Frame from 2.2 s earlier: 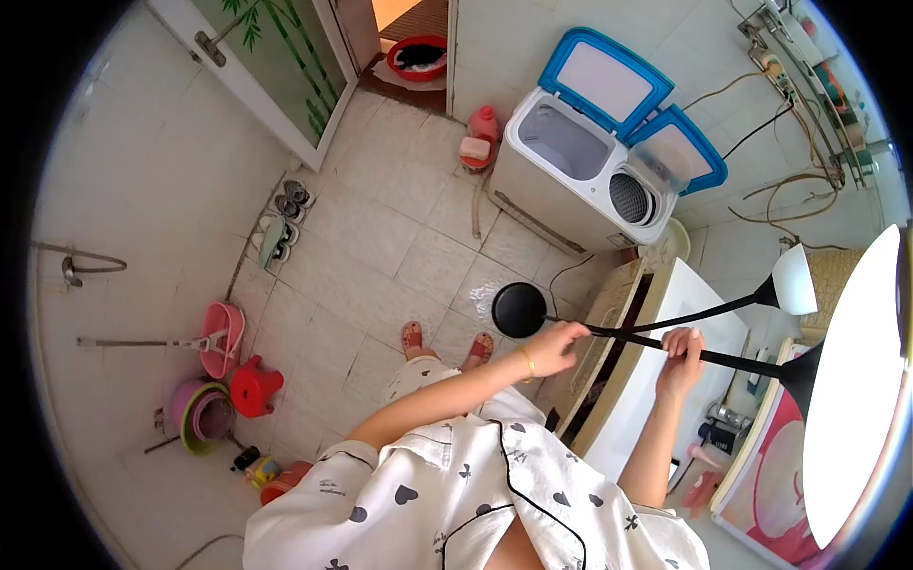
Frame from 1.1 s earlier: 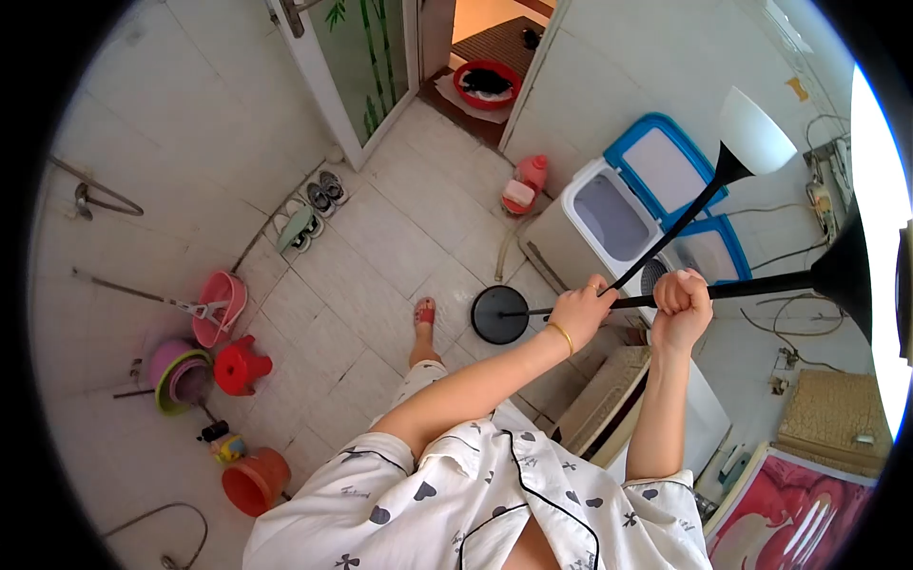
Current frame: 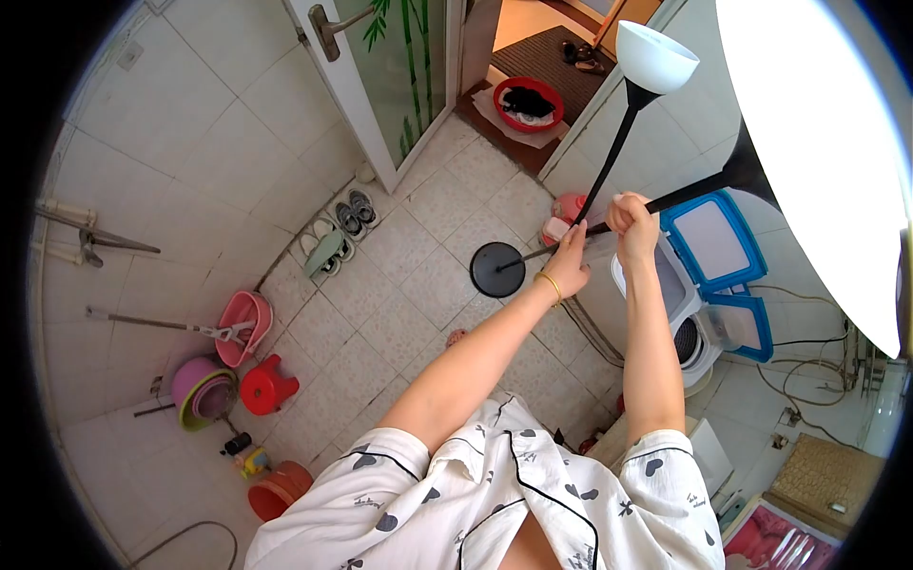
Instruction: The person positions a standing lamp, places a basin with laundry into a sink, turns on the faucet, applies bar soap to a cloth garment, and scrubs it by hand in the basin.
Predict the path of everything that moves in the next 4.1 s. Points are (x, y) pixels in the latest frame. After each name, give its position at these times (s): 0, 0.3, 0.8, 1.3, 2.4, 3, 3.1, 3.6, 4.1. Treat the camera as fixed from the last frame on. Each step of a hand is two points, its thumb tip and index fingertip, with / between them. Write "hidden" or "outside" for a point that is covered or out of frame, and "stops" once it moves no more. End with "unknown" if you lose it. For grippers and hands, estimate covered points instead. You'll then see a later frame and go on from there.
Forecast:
black floor lamp with two white shades: (671, 199) (656, 172) (545, 204) stops
left hand: (584, 267)/(581, 221) (586, 259)/(580, 210) (603, 287)/(602, 232) (661, 386)/(677, 349) (687, 363)/(695, 343) (665, 366)/(676, 358) (667, 366)/(678, 359) (665, 367)/(680, 356) (685, 388)/(703, 364)
right hand: (621, 197)/(634, 221) (618, 169)/(625, 197) (641, 234)/(650, 207) (700, 381)/(710, 360) (717, 380)/(721, 380) (697, 366)/(706, 366) (696, 366)/(706, 367) (701, 363)/(708, 363) (708, 394)/(706, 399)

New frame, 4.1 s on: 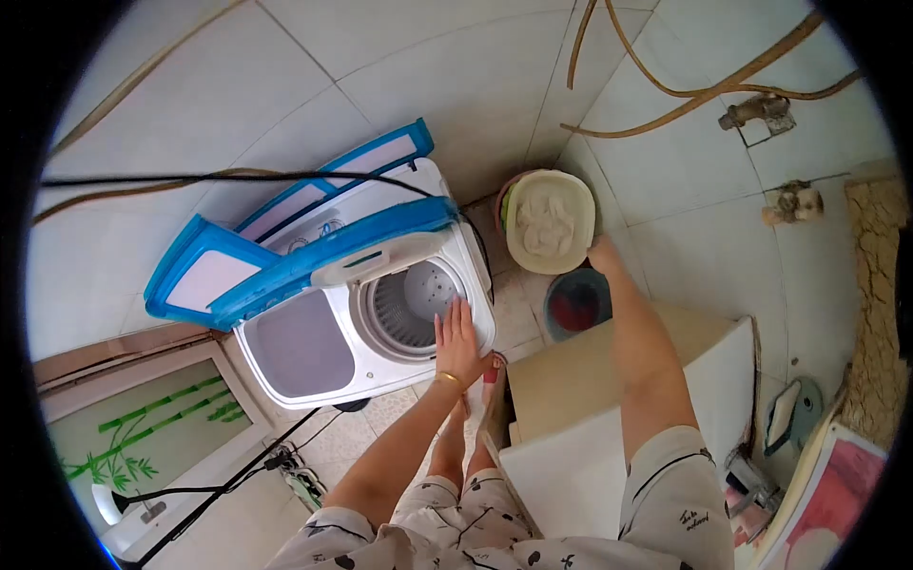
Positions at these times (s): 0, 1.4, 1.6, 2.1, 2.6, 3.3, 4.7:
cream plastic basin: (549, 221) (558, 221) (564, 224) (562, 299) (577, 443) (620, 519) (649, 494)
smartphone: hidden hidden hidden hidden outside outside (687, 559)
left hand: (492, 355)/(463, 302) (487, 352)/(463, 300) (497, 354)/(459, 306) (488, 392)/(473, 341) (475, 518)/(483, 473) outside/(555, 534) (600, 554)/(593, 530)
right hand: (581, 245)/(594, 240) (602, 238)/(603, 234) (615, 243)/(614, 241) (643, 360)/(637, 347) (665, 543)/(696, 512) outside (674, 549)/(710, 551)

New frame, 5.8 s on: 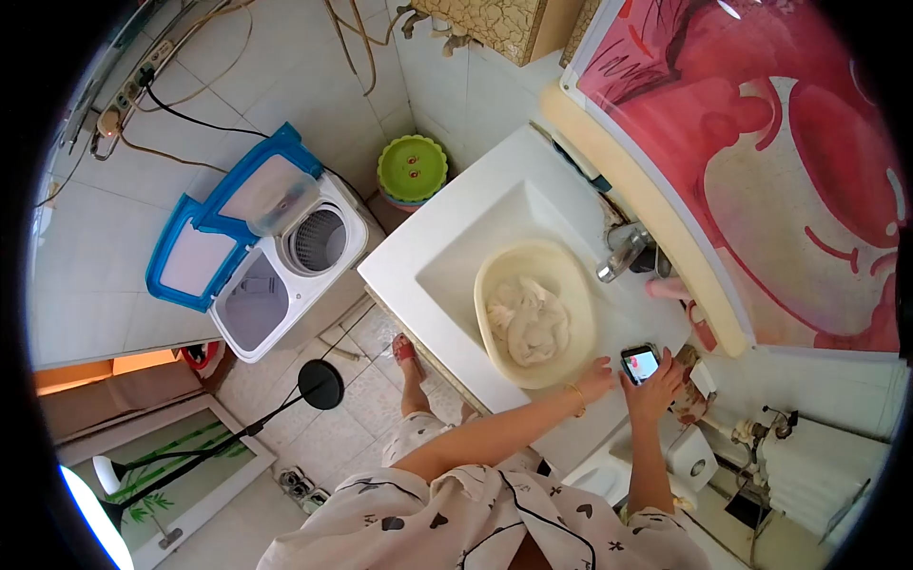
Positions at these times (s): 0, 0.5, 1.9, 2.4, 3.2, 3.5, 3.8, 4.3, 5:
smartphone: (641, 363) (641, 369) outside outside outside outside outside outside outside
left hand: (608, 383)/(610, 358) (618, 386)/(632, 366) outside outside outside outside outside outside/(542, 568) outside
right hand: (628, 376)/(670, 350) (628, 381)/(668, 354) outside outside outside outside outside outside outside

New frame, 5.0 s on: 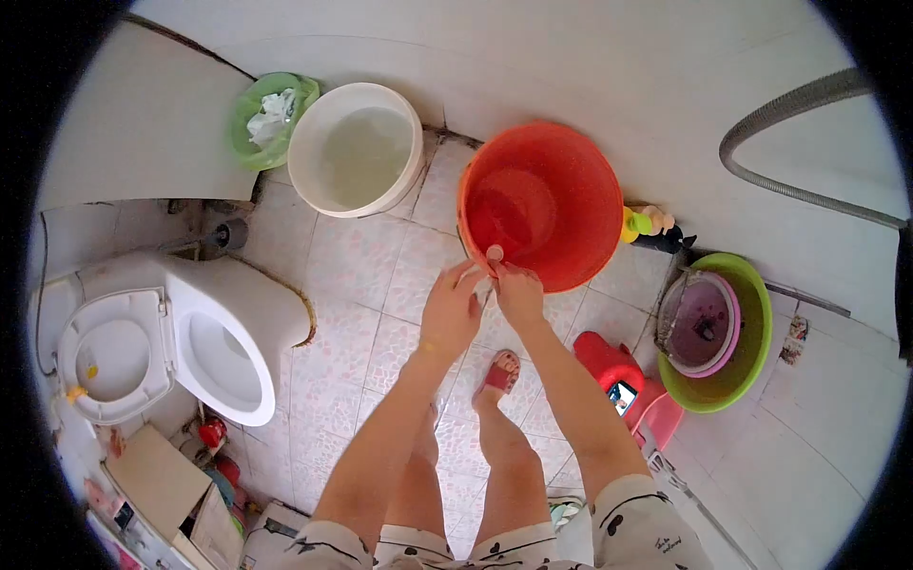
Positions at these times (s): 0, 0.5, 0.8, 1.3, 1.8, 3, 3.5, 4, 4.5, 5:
white cloth garment: (174, 531) (174, 531) (174, 531) (174, 531) (174, 531) (174, 531) (168, 526) (172, 511) (177, 530) (183, 528)
red plastic water scoop: (498, 231) (453, 257) hidden hidden hidden hidden hidden hidden hidden hidden
left hand: (472, 300)/(483, 273) (339, 478)/(331, 454) (307, 566)/(285, 550) outside outside outside (178, 554)/(170, 548) (161, 524)/(159, 520) (159, 532)/(158, 534) (153, 528)/(150, 525)
right hand: (495, 280)/(501, 260) (410, 371)/(423, 325) (306, 542)/(285, 506) outside outside (156, 519)/(148, 509) (134, 549)/(135, 546) (131, 544)/(131, 541) (149, 532)/(155, 539) (163, 526)/(166, 523)

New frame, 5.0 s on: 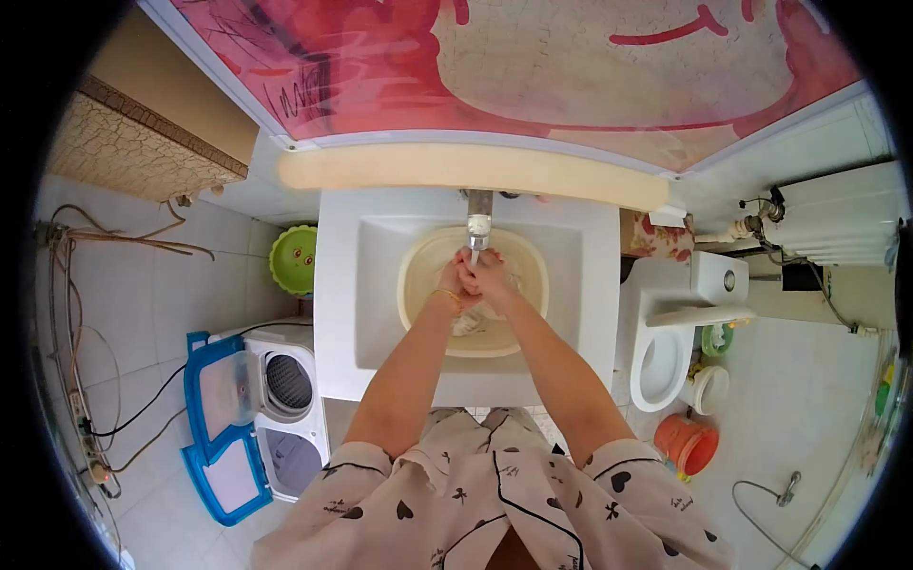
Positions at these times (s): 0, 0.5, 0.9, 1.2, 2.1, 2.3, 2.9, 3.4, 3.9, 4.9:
white cloth garment: (471, 313) (476, 301) (457, 296) (460, 293) (466, 277) (467, 276) (466, 285) (480, 298) (480, 290) (473, 307)
left hand: (467, 246)/(489, 249) (481, 261)/(484, 257) (443, 297)/(436, 278) (434, 273)/(451, 277) (452, 249)/(472, 248) (454, 258)/(464, 256) (452, 252)/(462, 253) (479, 277)/(485, 255) (442, 275)/(442, 268) (441, 337)/(439, 332)
right hand: (460, 264)/(462, 269) (503, 297)/(503, 271) (466, 286)/(474, 269) (475, 272)/(467, 265) (457, 253)/(461, 242) (464, 243)/(463, 248) (466, 247)/(466, 252) (477, 288)/(482, 271) (511, 274)/(510, 265) (507, 320)/(498, 316)

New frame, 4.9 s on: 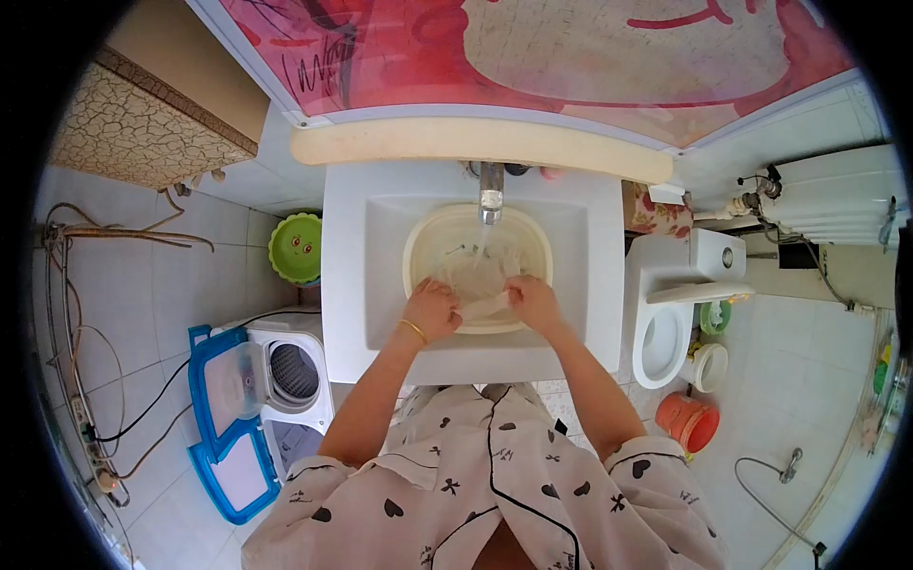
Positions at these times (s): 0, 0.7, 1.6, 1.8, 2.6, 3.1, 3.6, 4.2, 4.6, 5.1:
white cloth garment: (481, 285) (480, 274) (467, 276) (463, 277) (454, 301) (442, 305) (436, 300) (431, 297) (411, 291) (438, 302)
white bar of soap: hidden hidden hidden hidden hidden hidden hidden hidden (379, 244) (445, 295)
left hand: (452, 315)/(449, 310) (427, 285)/(436, 260) (448, 301)/(444, 276) (454, 296)/(447, 279) (429, 285)/(455, 267) (419, 290)/(444, 272) (415, 282)/(442, 264) (405, 280)/(432, 260) (385, 275)/(418, 257) (400, 274)/(440, 255)
right hand: (517, 295)/(508, 291) (529, 218)/(544, 169) (492, 268)/(500, 242) (477, 273)/(486, 250) (489, 321)/(474, 299) (390, 173)/(392, 149) (380, 148)/(387, 132) (362, 135)/(368, 112) (407, 259)/(395, 230) (510, 276)/(486, 268)

